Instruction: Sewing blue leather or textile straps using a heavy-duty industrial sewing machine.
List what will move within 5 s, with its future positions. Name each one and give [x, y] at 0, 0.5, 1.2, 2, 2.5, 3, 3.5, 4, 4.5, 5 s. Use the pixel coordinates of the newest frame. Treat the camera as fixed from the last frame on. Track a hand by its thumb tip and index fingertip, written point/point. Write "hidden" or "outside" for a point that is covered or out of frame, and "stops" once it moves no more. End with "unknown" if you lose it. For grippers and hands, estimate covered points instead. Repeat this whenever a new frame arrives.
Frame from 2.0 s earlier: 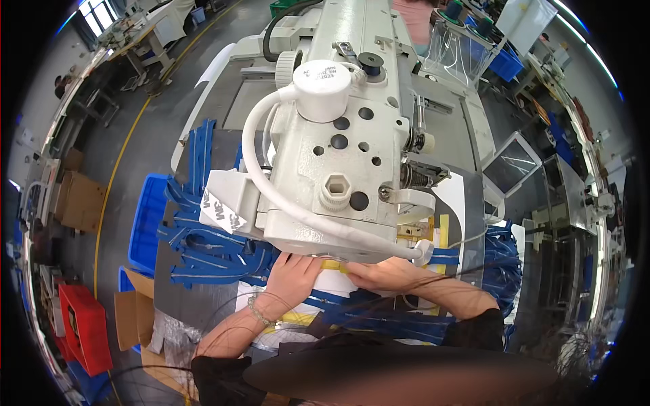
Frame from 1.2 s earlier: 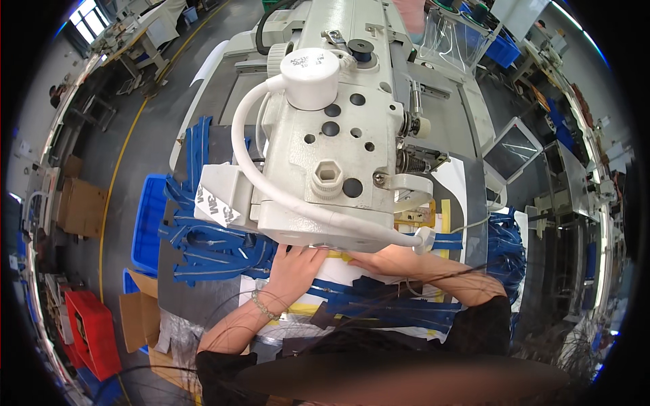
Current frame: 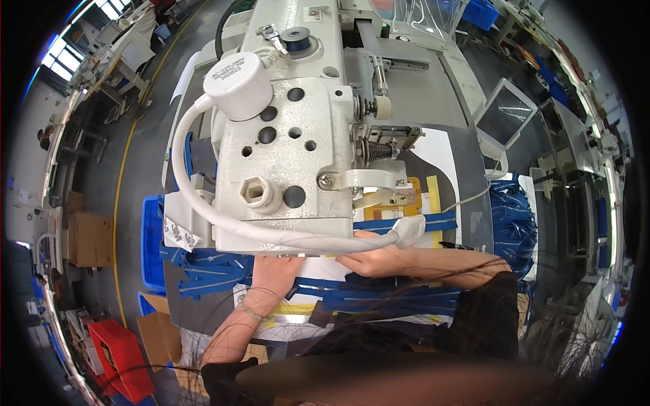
blue zipper strap: [388, 225] [404, 220] [404, 218] [424, 227] [429, 232] [399, 228] [407, 229] [411, 231] [423, 233] [400, 273]
left hand: [301, 256]/[306, 245] [275, 250]/[277, 239] [282, 236]/[282, 222] [313, 259]/[302, 241] [319, 263]/[303, 257] [321, 261]/[313, 244] [320, 263]/[313, 242] [324, 259]/[318, 246] [331, 261]/[320, 245] [332, 261]/[313, 260]
right hand: [353, 255]/[341, 249] [357, 249]/[344, 242] [356, 243]/[346, 234] [376, 246]/[357, 217] [359, 243]/[341, 231] [352, 255]/[347, 245] [361, 251]/[348, 244] [372, 250]/[371, 239] [367, 238]/[361, 237] [361, 311]/[358, 317]

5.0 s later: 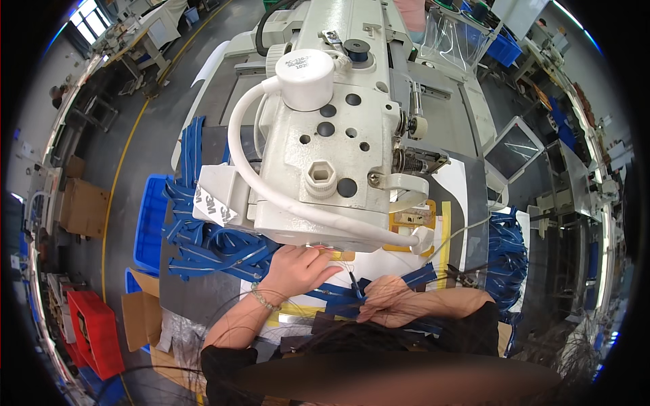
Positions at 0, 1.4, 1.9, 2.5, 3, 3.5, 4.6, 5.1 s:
blue zipper strap: [406, 281] [356, 289] [353, 288] [345, 314] [344, 312] [344, 310] hidden hidden
left hand: [339, 265]/[322, 260] [319, 284]/[332, 272] [318, 283]/[328, 270] [316, 278]/[325, 259] [320, 286]/[339, 260] [325, 287]/[340, 262] [148, 243]/[126, 246] [319, 332]/[318, 301]
right hand: [363, 315]/[360, 319] [350, 320]/[322, 312] [347, 313]/[321, 306] [345, 311]/[321, 304] [347, 309]/[323, 301] [348, 307]/[325, 299] [369, 296]/[355, 285] [381, 325]/[387, 293]

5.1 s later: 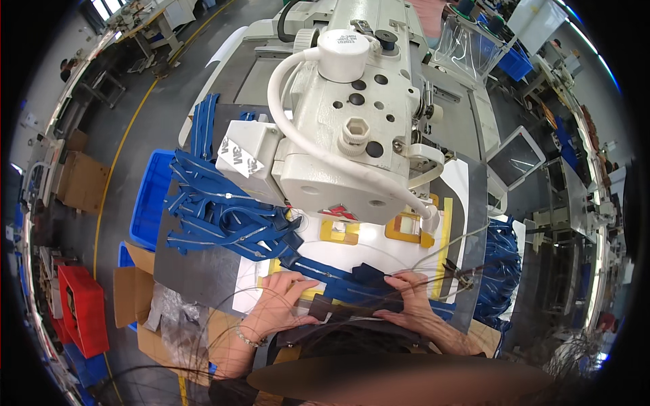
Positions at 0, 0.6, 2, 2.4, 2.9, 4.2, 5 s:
small dark fabric tab: [321, 308] hidden [345, 254] [342, 254] [342, 246] [335, 245] [335, 246]
left hand: [315, 316]/[317, 283] [320, 316]/[320, 295] [339, 249]/[345, 241] [328, 265]/[343, 258] [342, 257]/[338, 252] [334, 249]/[325, 248] [329, 246]/[323, 240]
right hand: [377, 314]/[386, 281] [385, 297]/[388, 278] [354, 251]/[355, 254] [351, 248]/[352, 249] [349, 252]/[348, 254] [343, 256]/[341, 250] [343, 254]/[345, 254]

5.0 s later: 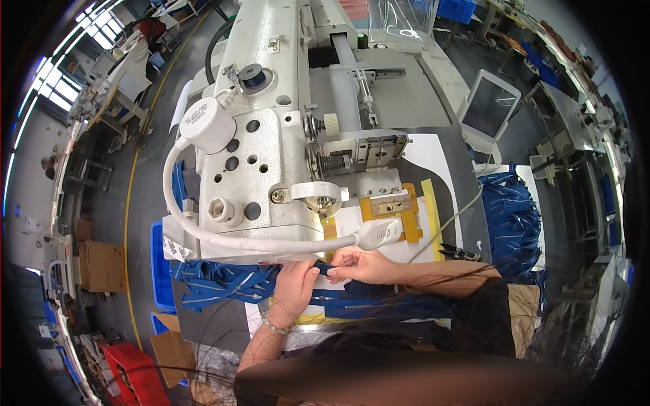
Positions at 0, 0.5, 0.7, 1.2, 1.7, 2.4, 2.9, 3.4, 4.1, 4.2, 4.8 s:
small dark fabric tab: [323, 268] [324, 268] [325, 268] [331, 276] [327, 269] [328, 268] [323, 257] [323, 251] hidden hidden hidden
left hand: [318, 270]/[311, 265] [321, 270]/[317, 270] [321, 270]/[317, 270] [331, 284]/[323, 286] [327, 278]/[326, 276] [323, 268]/[319, 275] [318, 262]/[311, 265] [329, 281]/[322, 265] [326, 278]/[316, 257] stops
right hand: [331, 275]/[334, 274] [332, 275]/[333, 269] [331, 274]/[333, 269] [340, 292]/[348, 282] [330, 275]/[340, 277] [328, 278]/[337, 278] [323, 255]/[334, 262] [329, 244]/[333, 250] [322, 251]/[331, 250] [321, 253]/[333, 253] [352, 262]/[339, 253]

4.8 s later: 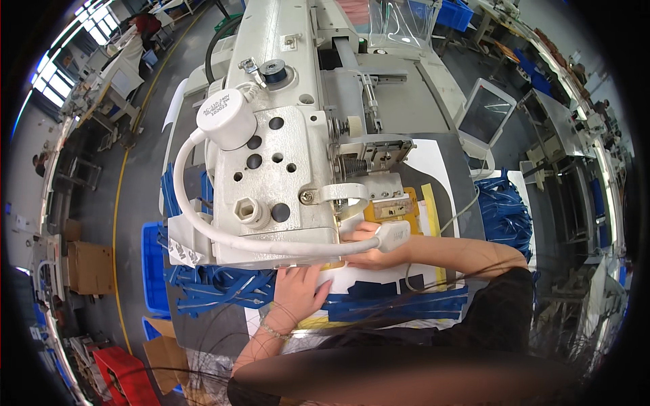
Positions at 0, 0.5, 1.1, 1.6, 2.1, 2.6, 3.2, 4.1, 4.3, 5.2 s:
blue zipper strap: hidden hidden hidden [356, 304] [356, 304] [376, 302] [366, 297] [377, 229] [377, 233] [421, 233]
left hand: [327, 282]/[321, 263] [314, 283]/[309, 277] [302, 282]/[303, 278] [294, 276]/[294, 274] [294, 271]/[292, 271] [350, 317]/[352, 304] [326, 289]/[321, 284] [319, 278]/[321, 275] stops
right hand: [354, 264]/[341, 256] [355, 265]/[332, 253] [351, 268]/[332, 255] [352, 258]/[338, 250] [354, 248]/[342, 245] [411, 302]/[403, 290] [410, 321]/[396, 306] [426, 221]/[417, 218] [418, 224]/[410, 218] [361, 250]/[344, 236]

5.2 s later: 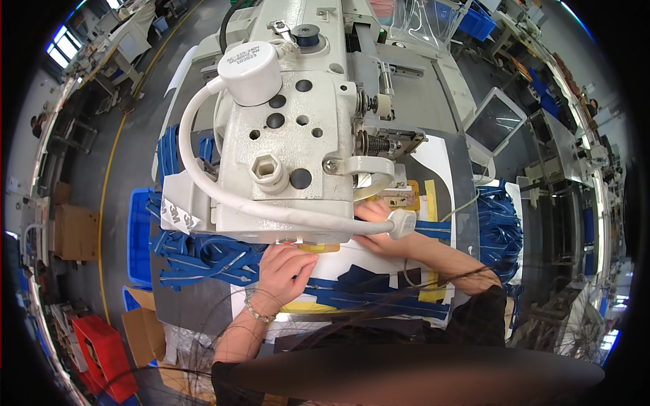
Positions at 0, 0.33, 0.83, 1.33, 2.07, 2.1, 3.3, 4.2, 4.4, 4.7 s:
blue zipper strap: [418, 228] [420, 229] [420, 228] [373, 227] [404, 232] [404, 231] hidden [427, 233] [418, 232] [414, 229]
left hand: [312, 263]/[315, 258] [311, 264]/[314, 260] [311, 264]/[314, 261] [303, 261]/[306, 258] [342, 295]/[344, 262] [340, 296]/[344, 264] [379, 275]/[376, 252] [336, 286]/[337, 266] [332, 283]/[336, 262] [333, 288]/[341, 267]
right hand: [357, 238]/[342, 222] [359, 240]/[348, 227] [343, 223]/[345, 203] [334, 195]/[338, 177] [365, 255]/[351, 241] [365, 255]/[351, 241] [371, 257]/[356, 245] [368, 256]/[356, 242] [364, 255]/[351, 239] [364, 256]/[350, 239]

